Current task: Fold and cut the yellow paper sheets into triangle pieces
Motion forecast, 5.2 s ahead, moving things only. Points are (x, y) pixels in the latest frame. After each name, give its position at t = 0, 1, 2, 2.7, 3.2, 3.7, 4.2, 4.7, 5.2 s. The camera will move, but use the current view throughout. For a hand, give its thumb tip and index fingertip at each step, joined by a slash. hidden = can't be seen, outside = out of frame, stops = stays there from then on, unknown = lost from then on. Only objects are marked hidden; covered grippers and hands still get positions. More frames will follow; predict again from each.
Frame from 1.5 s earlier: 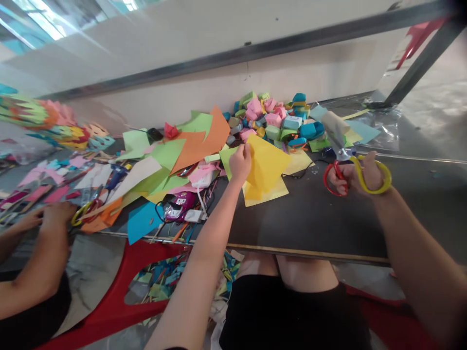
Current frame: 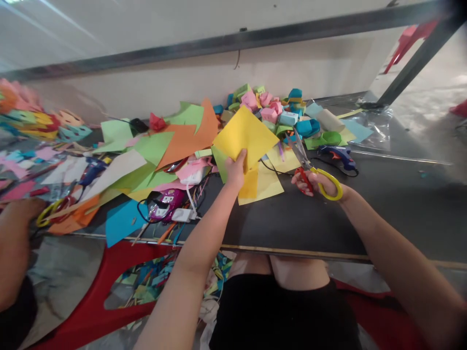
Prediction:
scissors with red and yellow handles: (309, 169) (298, 177) stops
right hand: (308, 171)/(297, 182) (310, 165)/(296, 196) (311, 164)/(296, 196) (313, 162)/(295, 194) (313, 162)/(295, 194) (313, 162)/(293, 195) (314, 163)/(292, 196) stops

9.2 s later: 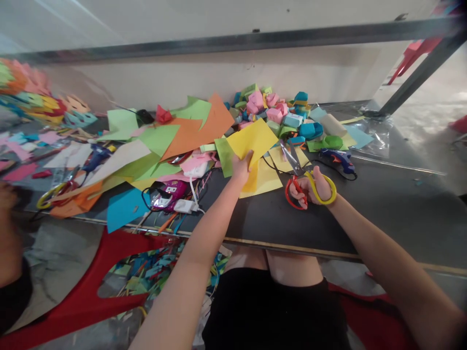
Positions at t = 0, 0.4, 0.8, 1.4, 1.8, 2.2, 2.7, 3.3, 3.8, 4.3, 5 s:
right hand: (317, 164)/(296, 194) (314, 164)/(292, 193) (312, 164)/(283, 191) (318, 162)/(284, 190) (316, 165)/(283, 194) (312, 165)/(286, 196) (313, 166)/(286, 196) (319, 166)/(287, 196) stops

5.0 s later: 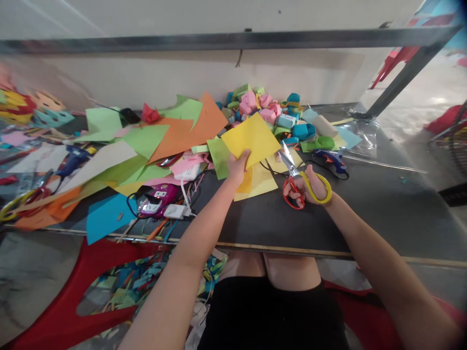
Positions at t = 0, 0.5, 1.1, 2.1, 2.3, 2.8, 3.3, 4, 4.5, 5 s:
bright yellow paper sheet: (251, 140) (256, 142) (256, 144) (245, 138) (242, 137) (242, 139) (243, 140) stops
right hand: (307, 163)/(285, 194) (311, 162)/(284, 193) (313, 161)/(286, 191) (319, 162)/(290, 190) (314, 163)/(287, 192) (315, 165)/(290, 195) (313, 164)/(287, 193) stops

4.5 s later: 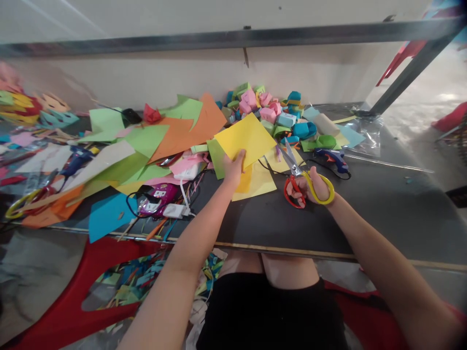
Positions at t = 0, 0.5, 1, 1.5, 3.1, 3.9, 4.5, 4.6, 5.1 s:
bright yellow paper sheet: (245, 141) (245, 141) (244, 140) (244, 140) hidden (259, 145) (262, 146) stops

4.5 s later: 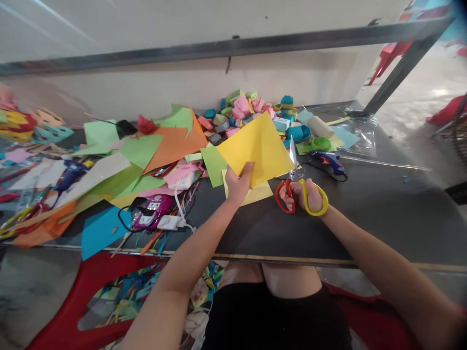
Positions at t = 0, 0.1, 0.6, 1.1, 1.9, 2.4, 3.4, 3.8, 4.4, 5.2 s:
bright yellow paper sheet: (256, 152) (256, 149) (257, 149) (256, 149) (255, 152) (257, 154) (267, 180) (267, 178) (272, 151) (242, 147)
scissors with red and yellow handles: (296, 177) (297, 176) (295, 176) (297, 176) (294, 176) (294, 176) (316, 164) (319, 166) (320, 167) (307, 166)
left hand: (251, 161)/(243, 159) (251, 160)/(243, 159) (251, 157)/(246, 159) (252, 159)/(248, 164) (252, 160)/(249, 162) (251, 161)/(246, 161) (253, 182)/(250, 168) (257, 181)/(257, 183) (262, 162)/(258, 162) (242, 153)/(238, 151)
right hand: (308, 177)/(283, 198) (310, 176)/(283, 197) (312, 175)/(281, 195) (306, 178)/(293, 195) (320, 176)/(286, 193) (324, 173)/(288, 193) (289, 184)/(297, 172) (290, 186)/(298, 177) (294, 168)/(299, 169) (314, 157)/(299, 176)

